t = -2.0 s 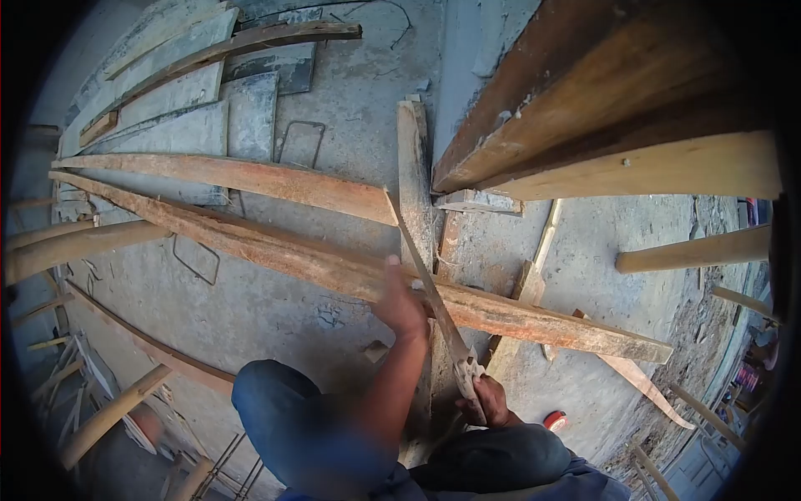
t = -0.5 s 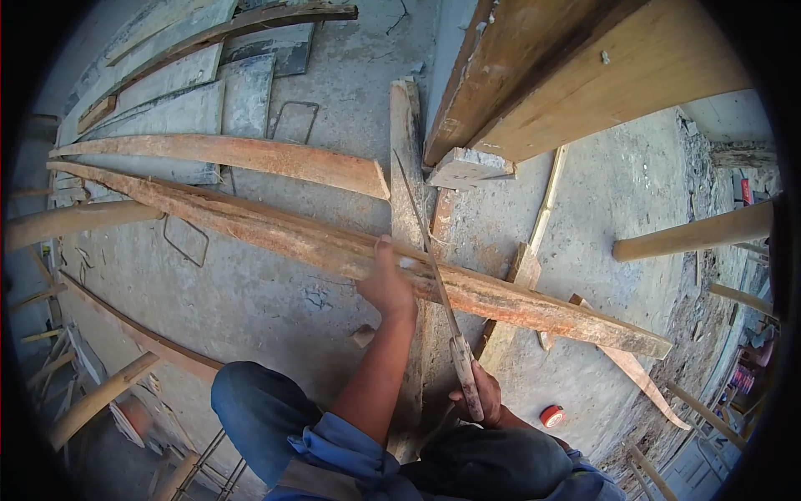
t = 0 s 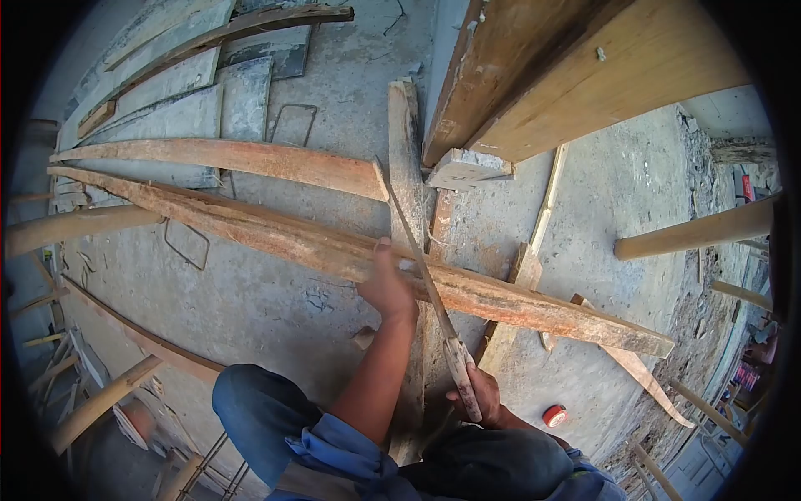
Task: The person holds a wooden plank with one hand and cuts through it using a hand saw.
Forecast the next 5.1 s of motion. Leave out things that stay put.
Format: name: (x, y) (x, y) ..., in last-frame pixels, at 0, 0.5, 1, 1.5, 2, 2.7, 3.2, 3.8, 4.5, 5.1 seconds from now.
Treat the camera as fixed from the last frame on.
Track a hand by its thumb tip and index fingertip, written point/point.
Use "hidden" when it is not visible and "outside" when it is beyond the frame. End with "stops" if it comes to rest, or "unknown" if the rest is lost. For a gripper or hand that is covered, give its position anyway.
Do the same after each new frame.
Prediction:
hand saw with wooden handle: (446, 326) (453, 325) (448, 325) (452, 322) (453, 322) (447, 315) (449, 311) (448, 319) (447, 307) (449, 309)
left hand: (380, 239)/(378, 242) (380, 241)/(372, 241) (381, 240)/(376, 242) (380, 239)/(373, 239) (380, 240)/(378, 241) (380, 238)/(380, 242) (382, 242)/(357, 244) (408, 288)/(403, 257) (429, 307)/(400, 259) (436, 290)/(399, 251)
right hand: (445, 391)/(469, 365) (446, 389)/(473, 363) (444, 390)/(469, 366) (446, 393)/(472, 361) (450, 388)/(477, 356) (449, 378)/(472, 350) (458, 373)/(477, 344) (454, 375)/(475, 350) (454, 372)/(472, 344) (456, 371)/(477, 341)

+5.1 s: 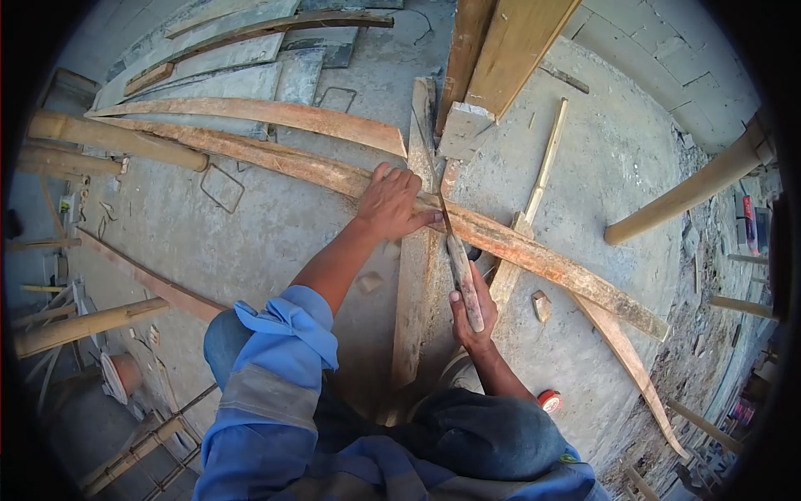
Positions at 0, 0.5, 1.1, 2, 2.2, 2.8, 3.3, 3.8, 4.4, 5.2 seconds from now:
hand saw with wooden handle: (449, 230) (456, 245) (457, 252) (454, 257) (448, 225) (455, 240) (453, 248) (461, 259) (458, 263) (458, 278)
right hand: (453, 292)/(472, 262) (460, 313)/(480, 282) (461, 317)/(477, 286) (457, 325)/(474, 294) (454, 286)/(477, 254) (459, 308)/(477, 279) (463, 317)/(477, 288) (466, 322)/(482, 293) (465, 323)/(481, 293) (461, 331)/(476, 303)

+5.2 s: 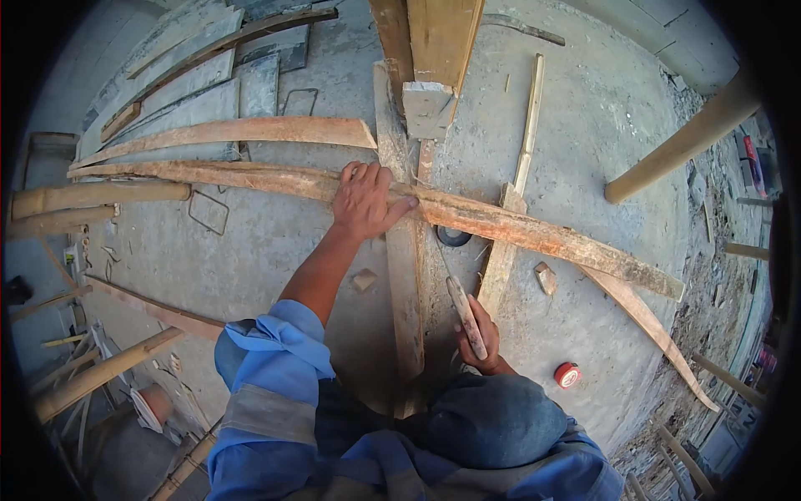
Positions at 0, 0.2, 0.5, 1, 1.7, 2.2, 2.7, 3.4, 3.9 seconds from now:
hand saw with wooden handle: (446, 267) (432, 230) (448, 268) (449, 265) (431, 219) (429, 214) (425, 212) (449, 270) (450, 269)
right hand: (457, 321)/(468, 290) (448, 295)/(460, 264) (463, 327)/(473, 296) (462, 322)/(474, 294) (448, 281)/(459, 247) (450, 279)/(460, 247) (448, 280)/(459, 249) (465, 329)/(474, 298) (466, 327)/(474, 295)

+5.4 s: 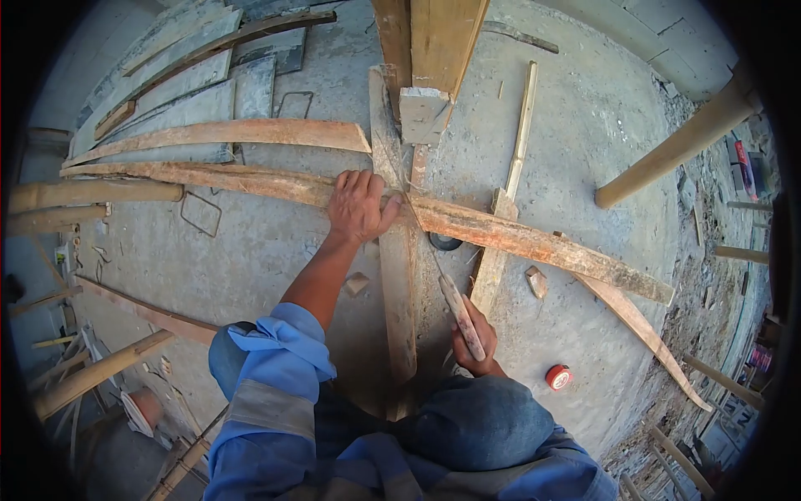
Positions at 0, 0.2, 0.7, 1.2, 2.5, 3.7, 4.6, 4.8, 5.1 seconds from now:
hand saw with wooden handle: (438, 266) (436, 271) (438, 282) (439, 285) (435, 265) (413, 205) (424, 226) (426, 225) (429, 236)
right hand: (454, 322)/(464, 293) (449, 331)/(461, 302) (440, 340)/(454, 305) (440, 342)/(455, 308) (446, 334)/(462, 302) (430, 270)/(443, 238) (441, 291)/(454, 259) (441, 292)/(456, 259) (440, 303)/(457, 269)

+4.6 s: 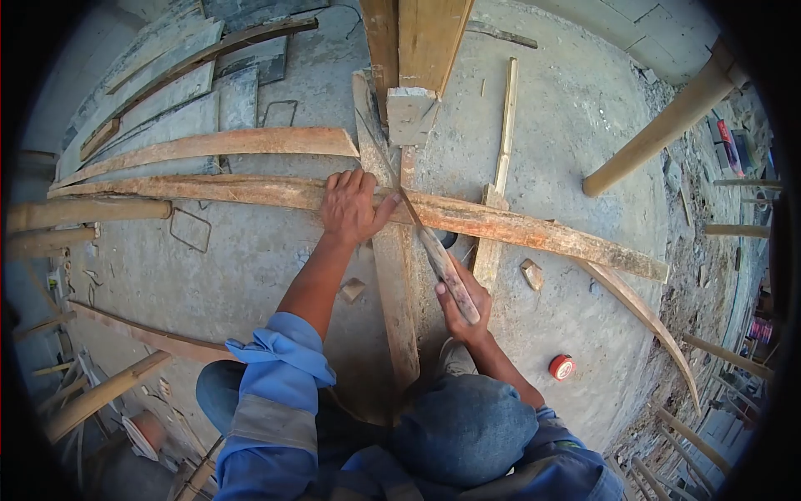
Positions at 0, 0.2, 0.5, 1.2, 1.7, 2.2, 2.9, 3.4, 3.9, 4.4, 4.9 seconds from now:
hand saw with wooden handle: (418, 223) (420, 222) (424, 233) (412, 210) (418, 219) (425, 232) (427, 236) (437, 250) (440, 265) (432, 259) (448, 263)
right hand: (440, 287)/(451, 254) (441, 288)/(453, 254) (440, 299)/(454, 264) (433, 274)/(445, 241) (435, 287)/(450, 252) (444, 301)/(458, 267) (439, 303)/(451, 271) (452, 317)/(467, 284) (454, 326)/(466, 294) (445, 327)/(460, 295) (456, 322)/(471, 291)

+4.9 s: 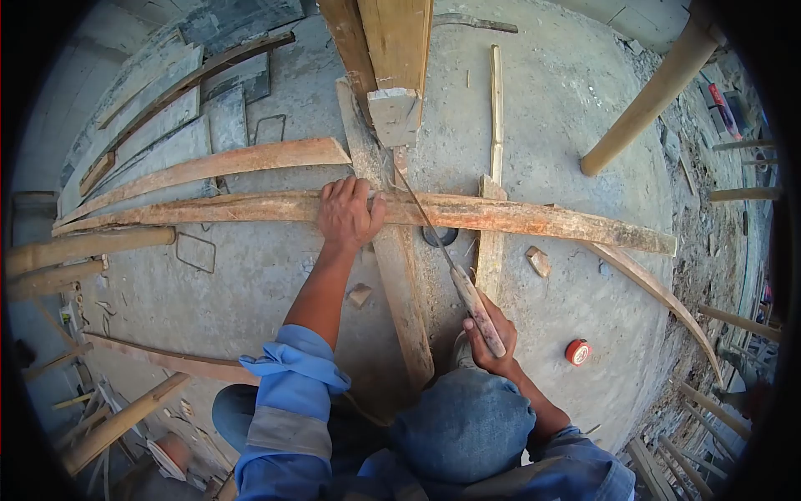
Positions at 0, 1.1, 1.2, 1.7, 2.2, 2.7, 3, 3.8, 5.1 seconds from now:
hand saw with wooden handle: (448, 259) (444, 260) (429, 229) (402, 209) (390, 207) (390, 210) (390, 210) (400, 213) (421, 214)
left hand: (379, 196)/(366, 194) (383, 197)/(365, 193) (382, 197)/(363, 192) (380, 202)/(365, 193) (387, 218)/(364, 198) (377, 230)/(365, 197) (377, 230)/(364, 196) (377, 230)/(364, 195) (393, 204)/(368, 190)
right hand: (462, 318)/(474, 285) (459, 327)/(473, 289) (444, 303)/(456, 261) (419, 283)/(431, 241) (401, 280)/(420, 241) (402, 284)/(419, 246) (400, 287)/(418, 249) (407, 291)/(425, 250) (439, 276)/(451, 246)

